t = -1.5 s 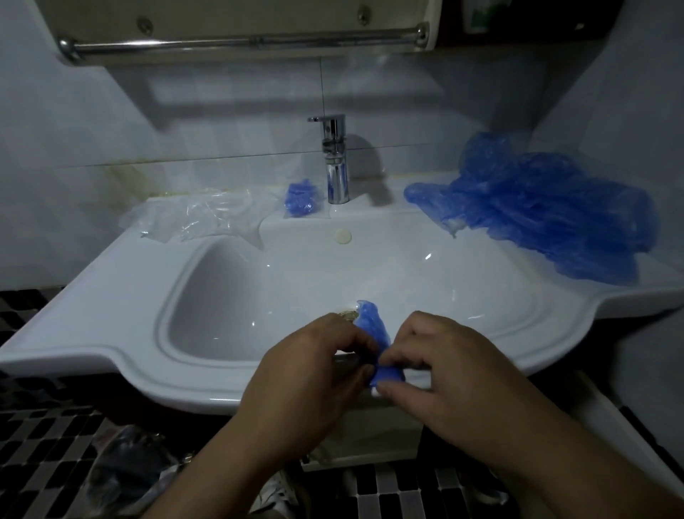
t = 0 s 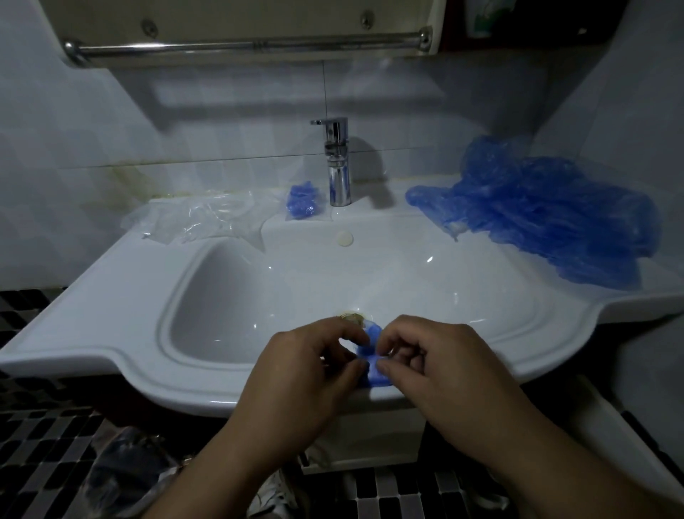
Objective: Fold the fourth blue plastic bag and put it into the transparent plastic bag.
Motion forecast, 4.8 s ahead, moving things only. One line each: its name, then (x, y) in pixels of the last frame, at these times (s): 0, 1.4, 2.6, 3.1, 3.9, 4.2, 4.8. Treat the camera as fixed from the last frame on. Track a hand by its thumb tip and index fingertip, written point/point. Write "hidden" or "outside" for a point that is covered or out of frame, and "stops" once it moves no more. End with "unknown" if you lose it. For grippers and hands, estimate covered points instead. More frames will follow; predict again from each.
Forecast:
blue plastic bag: (373, 357) (384, 367) (322, 297) (334, 277) (382, 258) (408, 257) (375, 298)
transparent plastic bag: (227, 217) (227, 217) (227, 217) (222, 210) (297, 251) (324, 266) (327, 288)
left hand: (361, 362)/(370, 351) (378, 361)/(382, 361) (316, 277)/(319, 307) (231, 242)/(244, 226) (272, 276)/(253, 264) (288, 294)/(272, 260) (308, 284)/(287, 261)
right hand: (377, 361)/(381, 361) (376, 366)/(376, 359) (323, 290)/(318, 282) (339, 273)/(336, 270) (387, 259)/(384, 242) (416, 258)/(412, 237) (371, 303)/(389, 283)

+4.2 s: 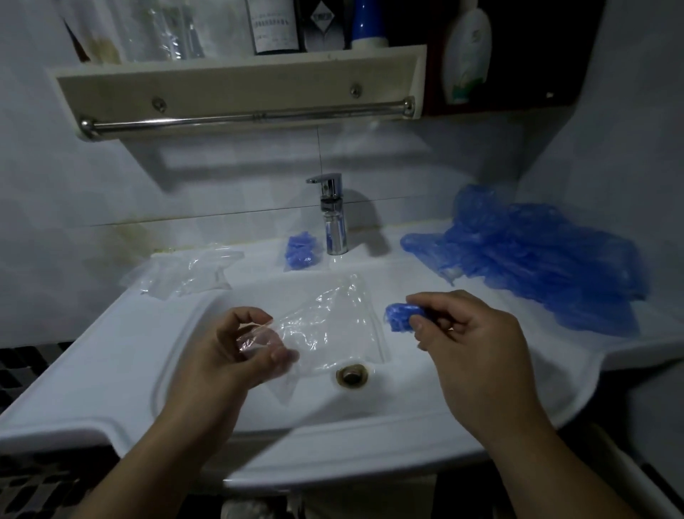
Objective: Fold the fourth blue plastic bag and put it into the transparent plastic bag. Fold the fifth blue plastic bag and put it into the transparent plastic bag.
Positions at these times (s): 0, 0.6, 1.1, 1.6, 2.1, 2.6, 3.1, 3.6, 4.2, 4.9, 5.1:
blue plastic bag: (403, 317) (372, 360) (369, 373) (365, 350) (361, 344) (322, 320) (319, 318) (324, 334) (159, 322) (129, 337) (129, 337)
transparent plastic bag: (321, 332) (324, 353) (343, 364) (357, 326) (348, 322) (322, 321) (331, 329) (339, 343) (159, 318) (140, 331) (140, 331)
left hand: (286, 359)/(270, 323) (306, 346)/(285, 322) (304, 343)/(298, 300) (317, 315)/(335, 326) (389, 358)/(372, 332) (365, 355)/(363, 363) (381, 354)/(372, 343) (337, 342)/(333, 320) (172, 310)/(141, 311) (336, 299)/(306, 245) (426, 309)/(402, 255)
right hand: (411, 317)/(406, 298) (369, 365)/(386, 345) (370, 374)/(366, 325) (373, 350)/(376, 325) (373, 348)/(388, 325) (385, 368)/(377, 280) (397, 344)/(352, 316) (395, 349)/(366, 324) (370, 347)/(344, 326) (422, 323)/(417, 296) (471, 303)/(476, 281)

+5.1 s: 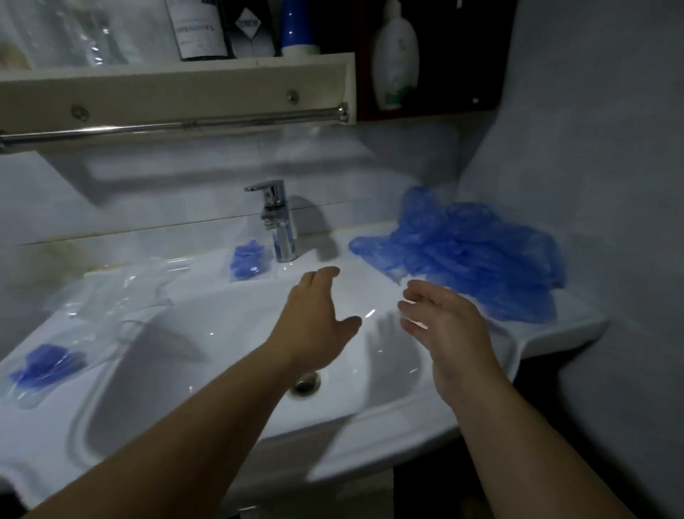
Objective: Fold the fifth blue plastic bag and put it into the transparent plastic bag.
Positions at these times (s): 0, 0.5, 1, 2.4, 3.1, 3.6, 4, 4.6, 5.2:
blue plastic bag: (423, 212) (429, 214) (400, 153) (324, 390) (322, 434) (353, 395) (345, 437) (319, 437) (318, 424)
left hand: (361, 312)/(337, 260) (409, 259)/(417, 241) (371, 206)/(375, 168) (272, 389)/(283, 352) (241, 352)/(247, 372) (220, 459)/(281, 380) unknown
right hand: (400, 303)/(403, 282) (428, 299)/(429, 277) (409, 292)/(401, 291) (390, 362)/(363, 346) (380, 382)/(369, 384) (411, 365)/(397, 344) (388, 372)/(391, 375) (375, 459)/(354, 400) (374, 370)/(371, 343)

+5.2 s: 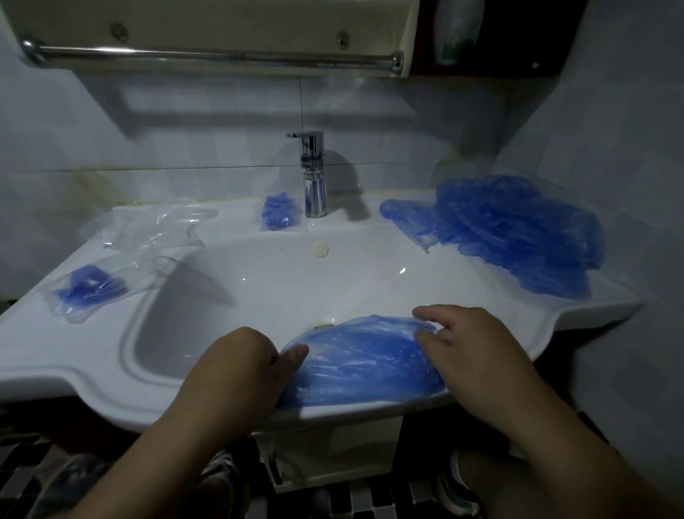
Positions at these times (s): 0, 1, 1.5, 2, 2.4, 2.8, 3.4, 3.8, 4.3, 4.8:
blue plastic bag: (361, 364) (374, 364) (359, 385) (367, 379) (381, 373) (372, 369) (361, 372) (375, 370) (373, 373) (358, 379)
left hand: (304, 334)/(264, 386) (348, 409)/(355, 406) (348, 365)/(346, 370) (374, 452)/(374, 391) (346, 401)/(340, 396) (330, 357)/(319, 369) (312, 333)/(309, 296) (407, 402)/(379, 320) (378, 414)/(370, 367) (357, 424)/(329, 370)
right hand: (418, 321)/(413, 297) (313, 371)/(300, 339) (368, 384)/(355, 359) (372, 364)/(368, 362) (412, 399)/(395, 339) (425, 357)/(413, 343) (411, 332)/(403, 317) (417, 340)/(398, 314) (343, 404)/(332, 333) (362, 409)/(369, 351)

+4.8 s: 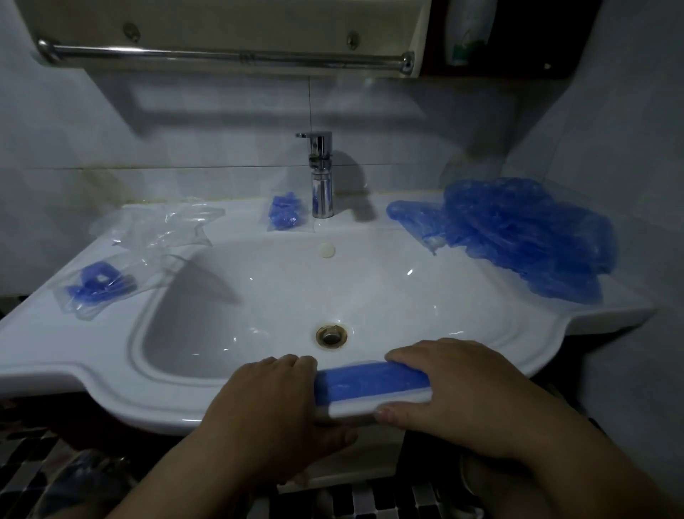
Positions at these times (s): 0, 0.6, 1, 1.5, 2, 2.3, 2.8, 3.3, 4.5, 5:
blue plastic bag: (366, 381) (389, 383) (378, 376) (345, 378) (373, 374) (364, 377) (347, 379) (365, 374) (358, 390) (358, 394)
left hand: (365, 427)/(336, 372) (380, 427)/(374, 404) (352, 361)/(350, 361) (287, 351)/(274, 351) (391, 475)/(373, 387) (359, 459)/(368, 379) (344, 416)/(352, 336) (337, 387)/(364, 381) (366, 406)/(360, 394) (360, 405)/(361, 388)
right hand: (370, 412)/(376, 353) (404, 408)/(385, 348) (405, 355)/(402, 351) (391, 346)/(393, 345) (397, 350)/(394, 335) (339, 441)/(335, 335) (365, 420)/(361, 339) (379, 381)/(369, 374) (366, 418)/(393, 425) (365, 437)/(365, 413)

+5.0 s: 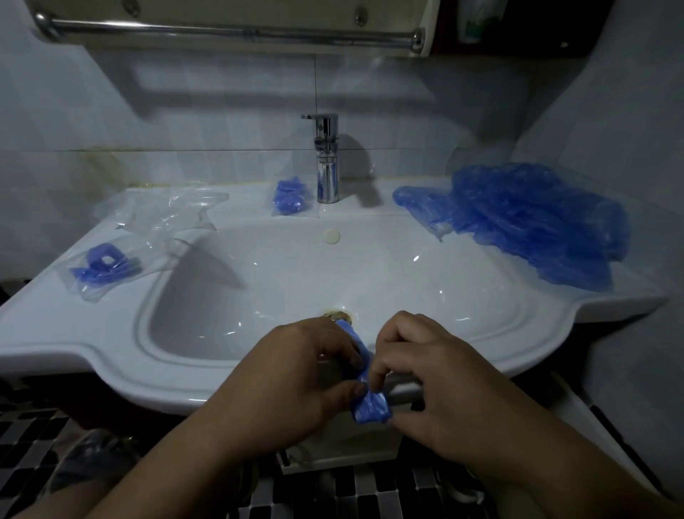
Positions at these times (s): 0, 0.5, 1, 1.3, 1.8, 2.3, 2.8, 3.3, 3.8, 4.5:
blue plastic bag: (364, 377) (358, 351) (363, 362) (359, 352) (364, 356) (370, 369) (368, 355) (368, 358) (361, 354) (368, 369)
left hand: (367, 387)/(367, 371) (373, 378)/(373, 377) (363, 364)/(369, 381) (340, 394)/(367, 388) (373, 370)/(377, 351) (339, 367)/(374, 350) (372, 364)/(378, 348) (360, 363)/(370, 366) (372, 349)/(355, 372) (387, 397)/(369, 375)
right hand: (372, 419)/(372, 395) (370, 370)/(384, 388) (364, 386)/(359, 376) (373, 385)/(374, 392) (366, 370)/(374, 368) (372, 390)/(378, 391) (367, 364)/(364, 359) (363, 394)/(371, 380) (369, 352)/(383, 370) (365, 398)/(367, 377)

